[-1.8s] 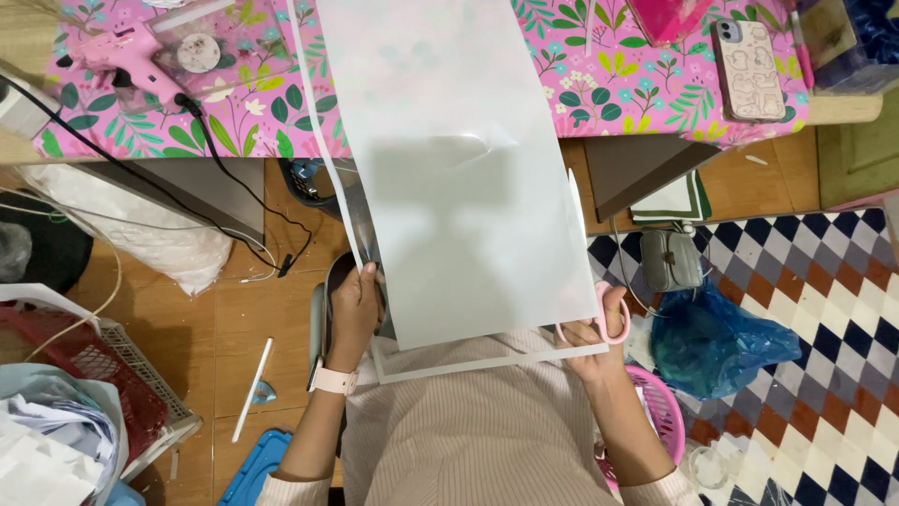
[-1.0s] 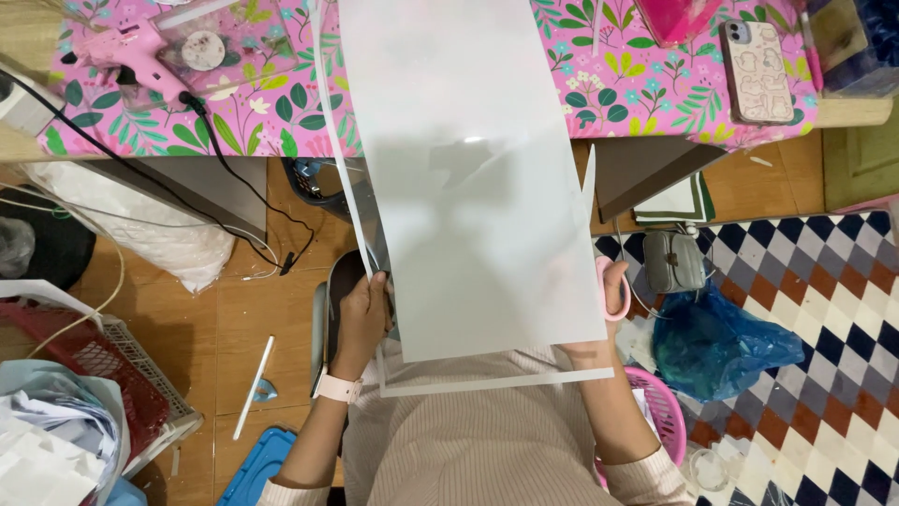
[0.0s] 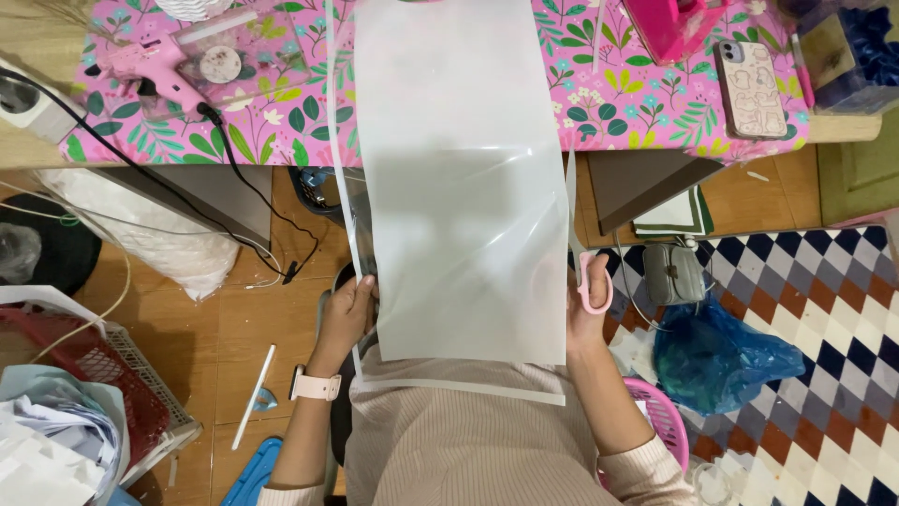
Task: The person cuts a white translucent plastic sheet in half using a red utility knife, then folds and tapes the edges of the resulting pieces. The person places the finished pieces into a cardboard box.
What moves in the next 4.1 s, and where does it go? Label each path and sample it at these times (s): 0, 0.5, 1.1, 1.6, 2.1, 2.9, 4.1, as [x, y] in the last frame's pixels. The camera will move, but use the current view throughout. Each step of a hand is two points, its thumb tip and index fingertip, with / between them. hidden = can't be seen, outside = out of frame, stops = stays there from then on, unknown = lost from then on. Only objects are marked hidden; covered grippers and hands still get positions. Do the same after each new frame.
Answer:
white translucent plastic sheet with clear border: [457, 176] [457, 185] [473, 205] [463, 224] [436, 227] [438, 223] [448, 252]
pink-handled scissors: [577, 242] [575, 232] [592, 187] [577, 139] [585, 58] [553, 114] [553, 114]
left hand: [367, 276]/[377, 304] [361, 276]/[373, 301] [363, 289]/[371, 316] [343, 317]/[352, 343] [321, 329]/[327, 355] [335, 313]/[343, 310] [256, 241]/[274, 239]
right hand: [613, 243]/[547, 244] [604, 240]/[577, 240] [630, 205]/[608, 213] [643, 117]/[581, 110] [609, 91]/[629, 72] [538, 229]/[538, 228] [606, 218]/[619, 213]

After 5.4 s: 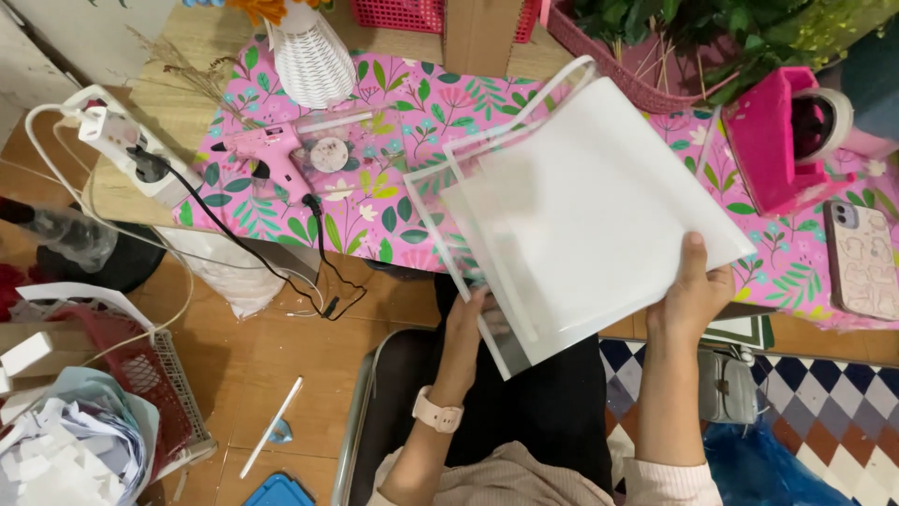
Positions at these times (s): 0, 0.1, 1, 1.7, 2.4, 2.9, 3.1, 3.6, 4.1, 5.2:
white translucent plastic sheet with clear border: [576, 222] [577, 225] [557, 241] [536, 257] [608, 155] [601, 72] [562, 131] [538, 184] [538, 187] [574, 99]
left hand: [478, 284]/[489, 279] [481, 289]/[493, 281] [474, 285]/[493, 277] [445, 294]/[436, 325] [438, 221]/[452, 218] [453, 163]/[462, 163] [450, 197]/[455, 199] [448, 227]/[450, 259] [442, 231]/[439, 271] [423, 214]/[428, 211]
right hand: [692, 229]/[697, 230] [687, 245]/[692, 236] [647, 278]/[659, 266] [722, 328]/[699, 343] [666, 224]/[692, 201] [619, 187]/[632, 178] [611, 212]/[625, 199] [618, 229]/[643, 185] [615, 234]/[645, 185] [613, 215]/[644, 182]

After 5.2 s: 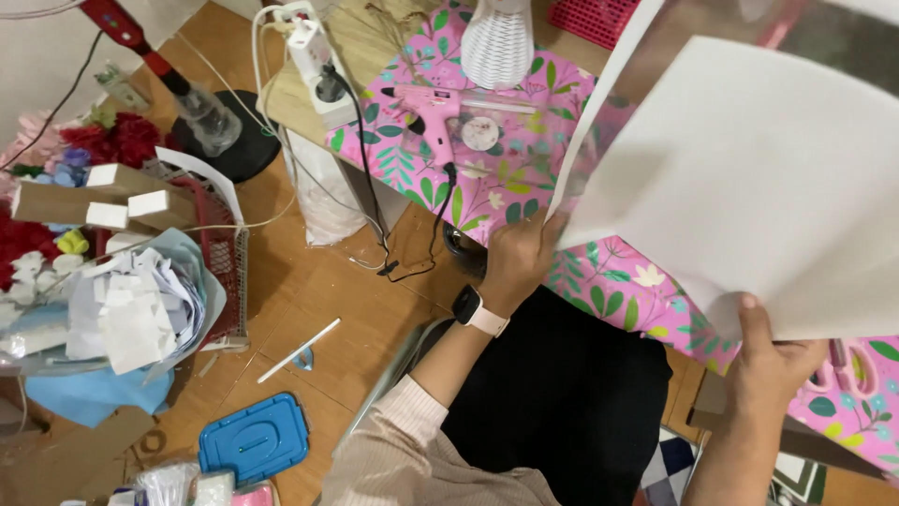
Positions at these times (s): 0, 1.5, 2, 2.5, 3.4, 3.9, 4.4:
white translucent plastic sheet with clear border: [766, 169] [666, 219] [677, 242] [706, 214] [708, 199] [688, 205] [752, 164]
left hand: [557, 222]/[556, 219] [555, 240]/[533, 278] [576, 232]/[552, 254] [588, 192]/[594, 194] [604, 170]/[612, 164] [605, 174]/[595, 176] [636, 149]/[628, 157]
right hand: [746, 297]/[796, 279] [724, 310]/[748, 287] [725, 347]/[750, 313] [718, 340]/[756, 313] [720, 275]/[752, 258] [724, 291]/[762, 268] [764, 283]/[797, 272]

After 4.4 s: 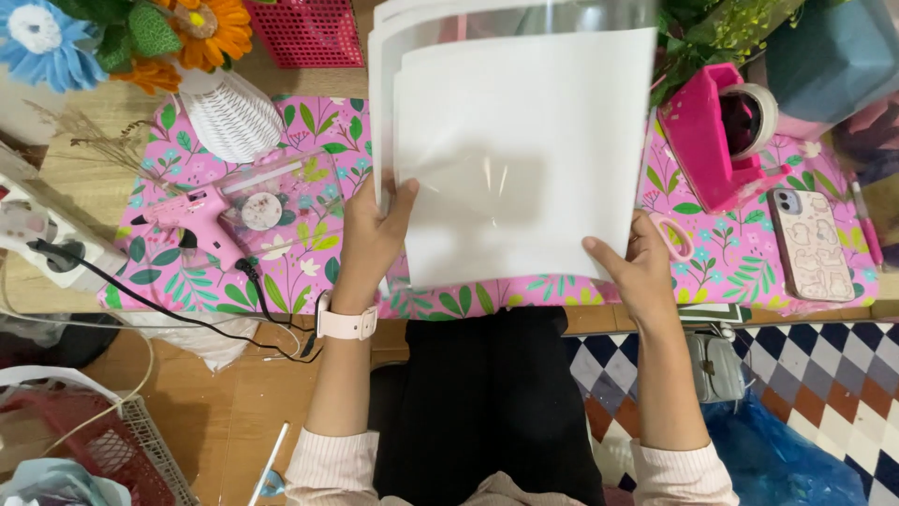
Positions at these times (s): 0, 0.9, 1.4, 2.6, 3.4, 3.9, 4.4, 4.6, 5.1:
white translucent plastic sheet with clear border: [513, 148] [535, 133] [489, 208] [484, 216] [481, 205] stops
pink-handled scissors: [656, 221] [656, 221] [656, 221] [634, 210] [629, 404] [610, 345] [616, 313] [619, 311] [621, 320]
left hand: [409, 186]/[410, 193] [425, 197]/[428, 192] [422, 247]/[398, 213] [526, 214]/[495, 179] [517, 210]/[493, 177] [518, 207]/[501, 177] stops
right hand: [585, 237]/[604, 213] [570, 236]/[585, 213] [559, 262]/[573, 224] [642, 256]/[661, 214] [658, 475]/[605, 431] [654, 383]/[580, 369] [673, 355]/[590, 329] [671, 351]/[593, 324] [674, 360]/[603, 344]

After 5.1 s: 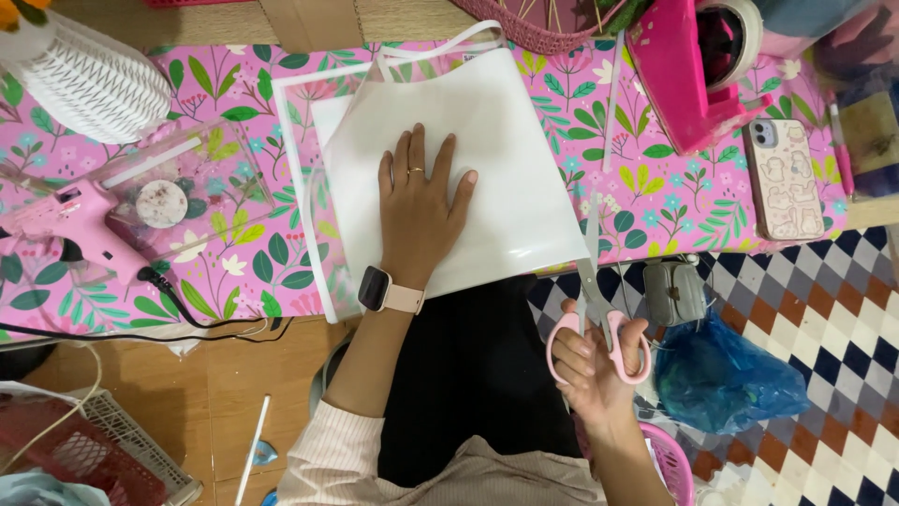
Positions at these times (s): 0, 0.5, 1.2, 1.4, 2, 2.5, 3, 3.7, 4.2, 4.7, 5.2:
white translucent plastic sheet with clear border: [428, 174] [428, 174] [428, 174] [428, 174] [428, 174] [427, 186] [431, 185] [434, 177] [437, 193] stops
pink-handled scissors: [590, 288] [595, 283] [584, 234] [589, 238] [574, 204] [571, 193] [557, 161] [541, 94] [595, 17] [660, 175] [649, 211]
left hand: [470, 174]/[450, 137] [470, 176]/[450, 139] [470, 182]/[450, 146] [469, 184]/[450, 147] [470, 188]/[448, 149] [470, 188]/[448, 148] [469, 188]/[444, 144] [480, 187]/[444, 142] [474, 190]/[445, 150] [405, 172]/[408, 135] [286, 335]/[306, 333]
right hand: [646, 323]/[572, 311] [650, 318]/[580, 305] [637, 264]/[581, 283] [635, 268]/[593, 286] [616, 229]/[561, 243] [606, 214]/[556, 224] [590, 179]/[539, 197] [534, 71]/[506, 77] [581, 45]/[597, 33] [661, 221]/[688, 198] [592, 299]/[582, 301]

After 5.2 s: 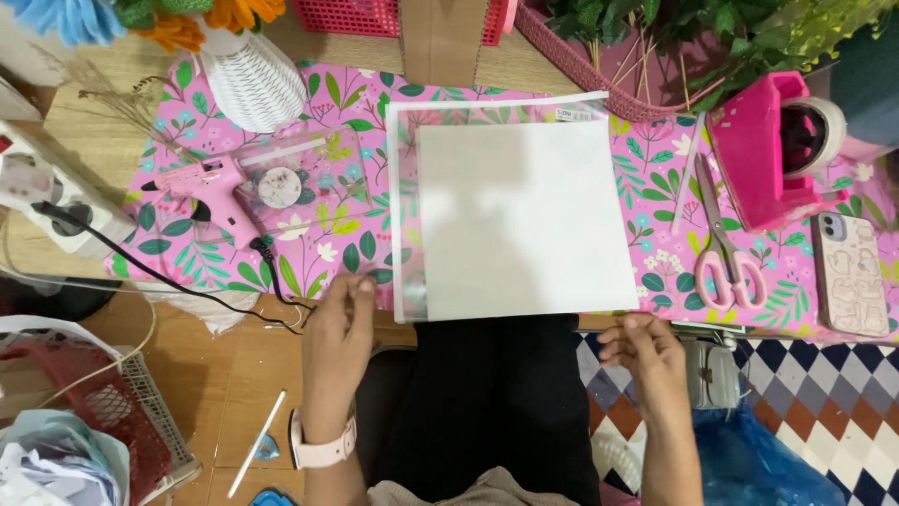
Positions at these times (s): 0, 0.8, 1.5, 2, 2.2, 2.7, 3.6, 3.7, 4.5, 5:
white translucent plastic sheet with clear border: [508, 208] [496, 227] [459, 215] [448, 223] [448, 229] [463, 237] [471, 201] [467, 194] [493, 178] [509, 163]
left hand: [363, 285]/[374, 292] [373, 339]/[367, 311] [400, 330]/[391, 298] [395, 328]/[396, 301] [403, 328]/[397, 301] [408, 342]/[406, 314] [421, 262]/[432, 253] [424, 255]/[435, 253] [468, 203]/[467, 189] [489, 180]/[493, 169]
right hand: [630, 320]/[619, 322] [593, 313]/[598, 288] [461, 318]/[424, 271] [437, 335]/[400, 298] [412, 371]/[400, 309] [480, 251]/[487, 210] [503, 268]/[517, 241] [504, 288]/[525, 244] [744, 250]/[785, 187] [704, 120]/[718, 121]

